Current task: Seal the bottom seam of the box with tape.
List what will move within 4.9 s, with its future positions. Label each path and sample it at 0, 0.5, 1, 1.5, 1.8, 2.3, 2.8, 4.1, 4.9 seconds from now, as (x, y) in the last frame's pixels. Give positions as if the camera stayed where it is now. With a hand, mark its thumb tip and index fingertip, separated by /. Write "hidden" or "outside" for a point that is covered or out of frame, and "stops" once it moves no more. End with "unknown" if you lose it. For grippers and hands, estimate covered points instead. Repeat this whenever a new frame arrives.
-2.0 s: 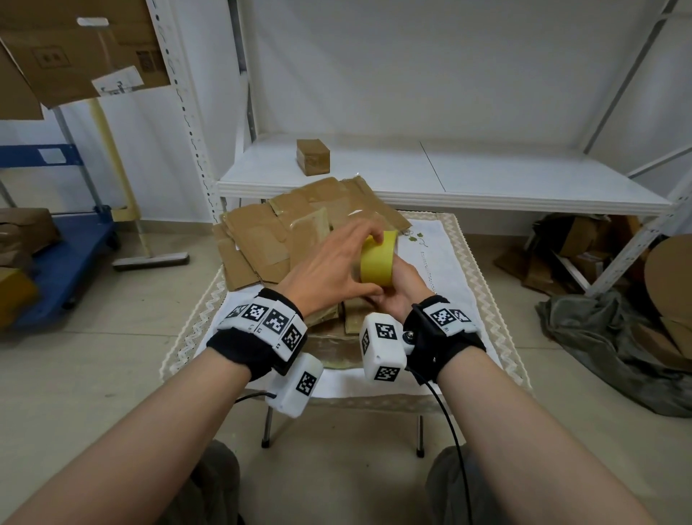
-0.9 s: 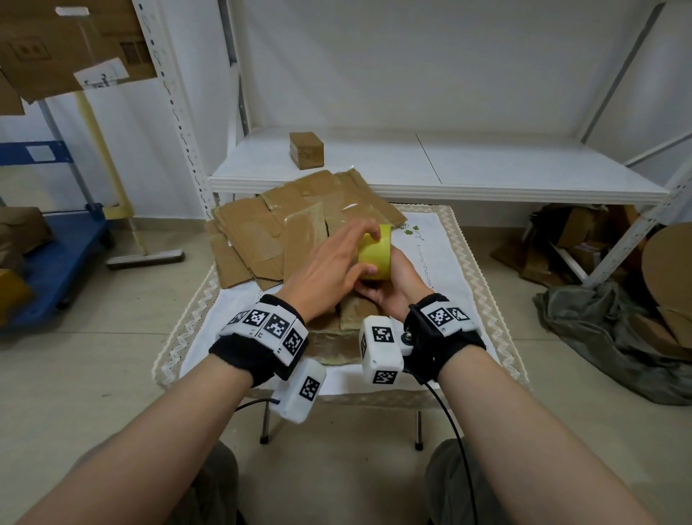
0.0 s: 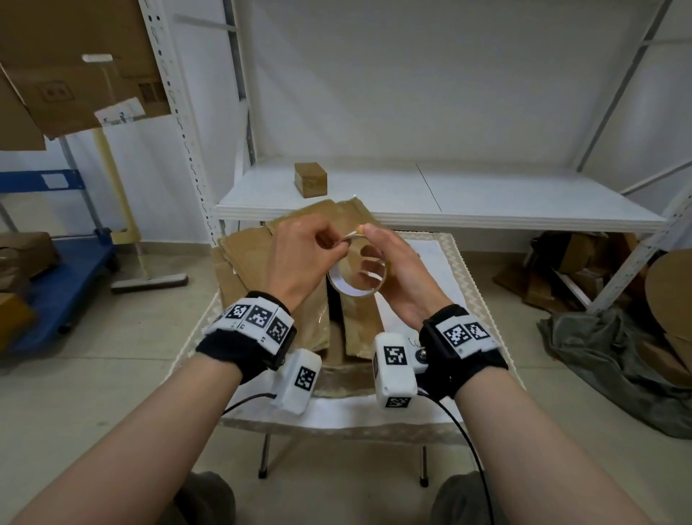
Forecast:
yellow tape roll: (358, 265) (374, 258) (370, 262) (367, 269) (367, 271) (366, 273) (366, 288) (356, 291) (366, 294)
left hand: (347, 241)/(341, 243) (361, 240)/(360, 227) (358, 236)/(355, 232) (353, 241)/(354, 238) (353, 241)/(354, 238) (349, 240)/(346, 246) (353, 247)/(353, 256) (335, 239)/(338, 267) (343, 268)/(344, 259)
right hand: (370, 223)/(358, 231) (386, 227)/(381, 237) (379, 230)/(368, 242) (374, 237)/(361, 244) (373, 238)/(360, 246) (368, 243)/(353, 252) (366, 259)/(347, 263) (360, 262)/(345, 270) (368, 253)/(350, 271)

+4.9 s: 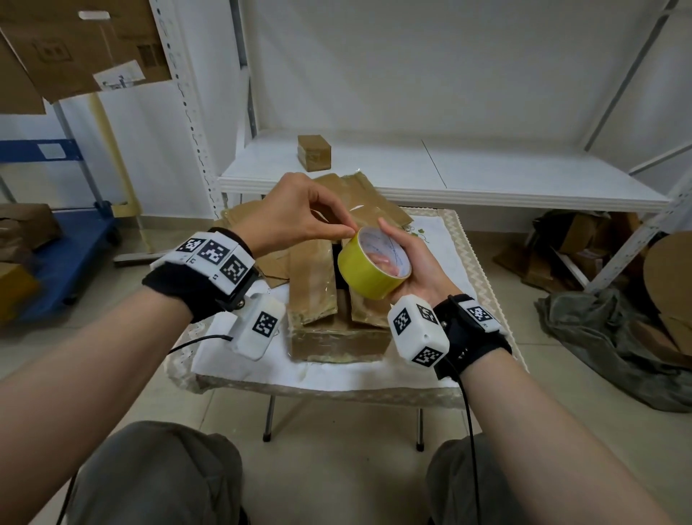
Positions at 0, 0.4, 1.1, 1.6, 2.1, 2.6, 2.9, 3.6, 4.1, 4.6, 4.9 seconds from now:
left hand: (352, 235)/(353, 226) (347, 240)/(348, 232) (368, 243)/(368, 218) (382, 271)/(375, 228) (392, 276)/(373, 226) (364, 227)/(371, 221) (362, 232)/(363, 225) (355, 243)/(357, 239) (361, 238)/(364, 226) (364, 234)/(363, 233) (355, 224)/(355, 228)
right hand: (376, 222)/(358, 240) (370, 225)/(356, 246) (387, 219)/(359, 232) (394, 223)/(363, 233) (388, 222)/(359, 233) (390, 226)/(359, 231) (384, 228)/(358, 241) (375, 231)/(355, 250) (389, 233)/(366, 246) (386, 234)/(363, 248) (386, 226)/(357, 241)

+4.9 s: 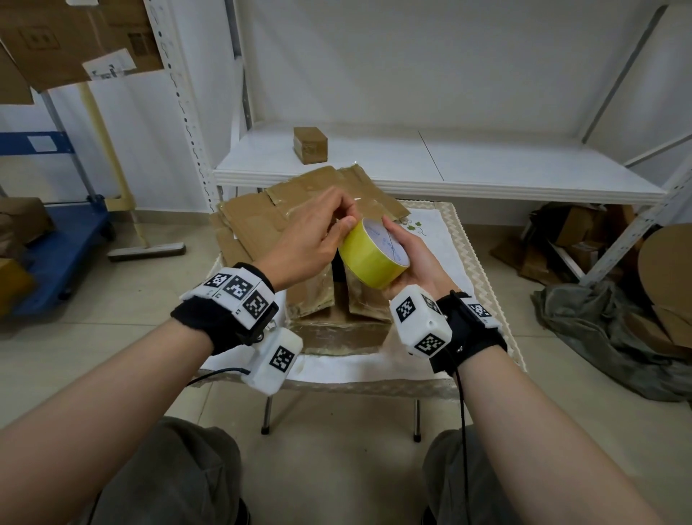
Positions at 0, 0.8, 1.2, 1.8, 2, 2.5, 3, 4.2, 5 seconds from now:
yellow tape roll: (374, 252) (353, 226) (349, 226) (334, 227) (332, 232) (335, 228) (333, 235) (330, 232) (332, 229)
left hand: (352, 216)/(352, 220) (310, 221)/(318, 224) (307, 194)/(310, 194) (320, 182)/(328, 176) (325, 190)/(327, 187) (321, 191)/(325, 185) (327, 190)/(330, 185) (329, 212)/(334, 210) (331, 212)/(335, 212)
right hand: (383, 218)/(354, 233) (360, 202)/(360, 212) (347, 193)/(346, 213) (331, 231)/(324, 225) (326, 234)/(319, 246) (335, 253)/(329, 247) (326, 241)/(325, 245) (336, 254)/(327, 250) (339, 245)/(330, 244)

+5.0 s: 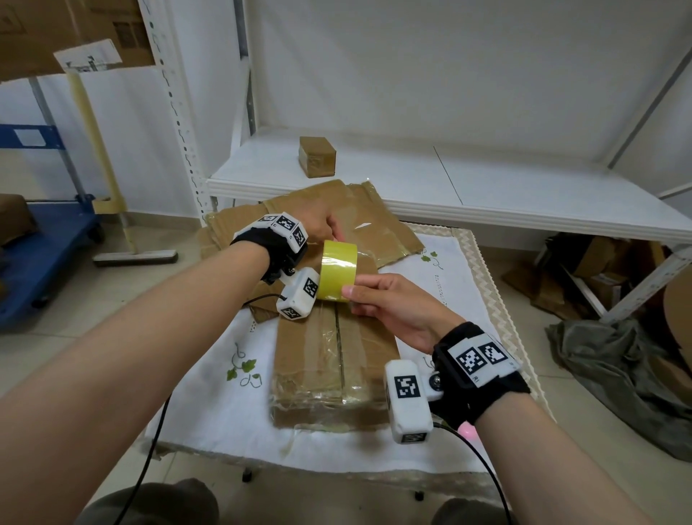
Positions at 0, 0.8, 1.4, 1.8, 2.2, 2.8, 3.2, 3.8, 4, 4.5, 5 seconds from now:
yellow tape roll: (337, 271) (335, 273) (336, 272) (335, 278) (342, 309) (340, 315) (334, 314) (339, 313) stops
left hand: (337, 241)/(341, 241) (338, 246)/(329, 248) (317, 245)/(308, 258) (315, 253)/(302, 265) (341, 259)/(343, 249) (321, 266)/(337, 253) (326, 252)/(333, 255) (322, 269)/(323, 268) (324, 271)/(336, 275) (327, 272)/(329, 274) (326, 273)/(323, 282)
right hand: (344, 292)/(333, 288) (342, 294)/(331, 291) (342, 291)/(333, 288) (343, 287)/(332, 280) (348, 290)/(339, 294) (343, 331)/(333, 312) (339, 333)/(328, 318) (341, 325)/(332, 316) (340, 328)/(331, 320) (339, 330)/(330, 321) (340, 342)/(329, 331)

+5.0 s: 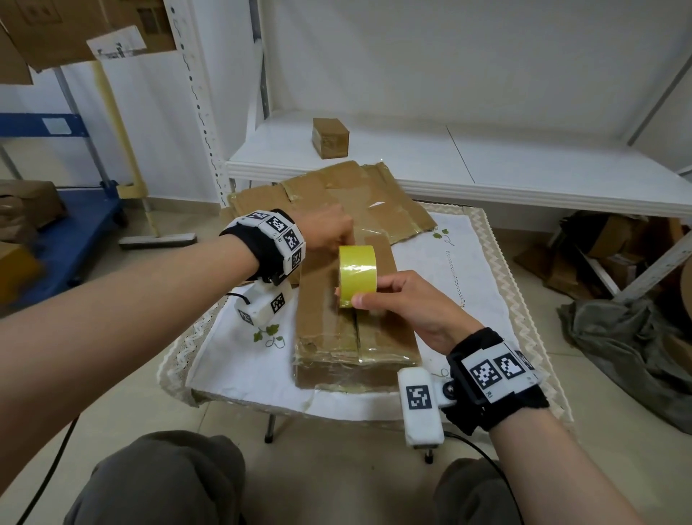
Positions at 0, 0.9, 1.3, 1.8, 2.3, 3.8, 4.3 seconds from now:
yellow tape roll: (358, 276) (363, 282) (382, 249) (376, 269) (365, 291) (375, 312) (369, 311)
long brown cardboard box: (354, 311) (354, 316) (360, 313) (353, 319) (359, 329) (353, 337) (352, 338)
left hand: (342, 244)/(340, 253) (308, 274)/(391, 252) (297, 273)/(339, 256) (290, 303)/(344, 249) (328, 265)/(326, 259) (335, 290)/(336, 291) (342, 300)/(351, 294)
right hand: (357, 302)/(346, 293) (365, 297)/(353, 293) (385, 257)/(370, 248) (379, 253)/(368, 263) (370, 283)/(355, 289) (384, 290)/(369, 314) (374, 290)/(364, 317)

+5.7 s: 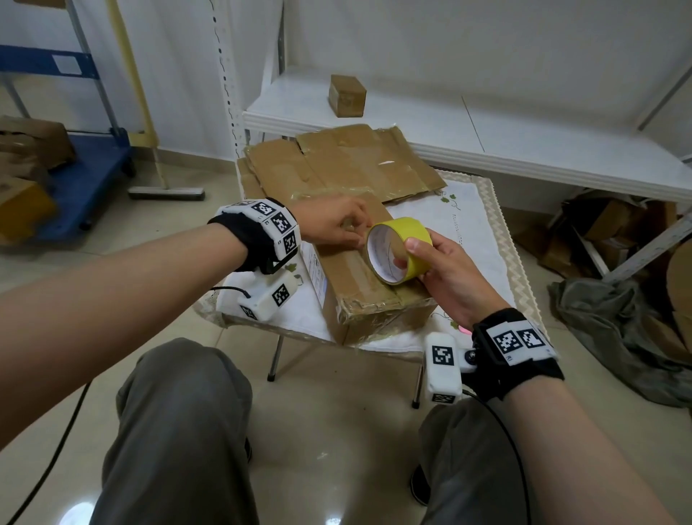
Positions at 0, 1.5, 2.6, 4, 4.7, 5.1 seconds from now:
yellow tape roll: (399, 250) (398, 255) (406, 269) (415, 280) (435, 313) (435, 323)
left hand: (361, 239)/(351, 241) (367, 260)/(373, 256) (363, 263)/(380, 264) (381, 277)/(386, 260) (383, 280)/(390, 279) (390, 293)/(390, 287)
right hand: (405, 241)/(393, 236) (408, 232)/(397, 266) (419, 250)/(398, 279) (431, 259)/(406, 285) (447, 275)/(431, 306) (445, 287)/(424, 306)

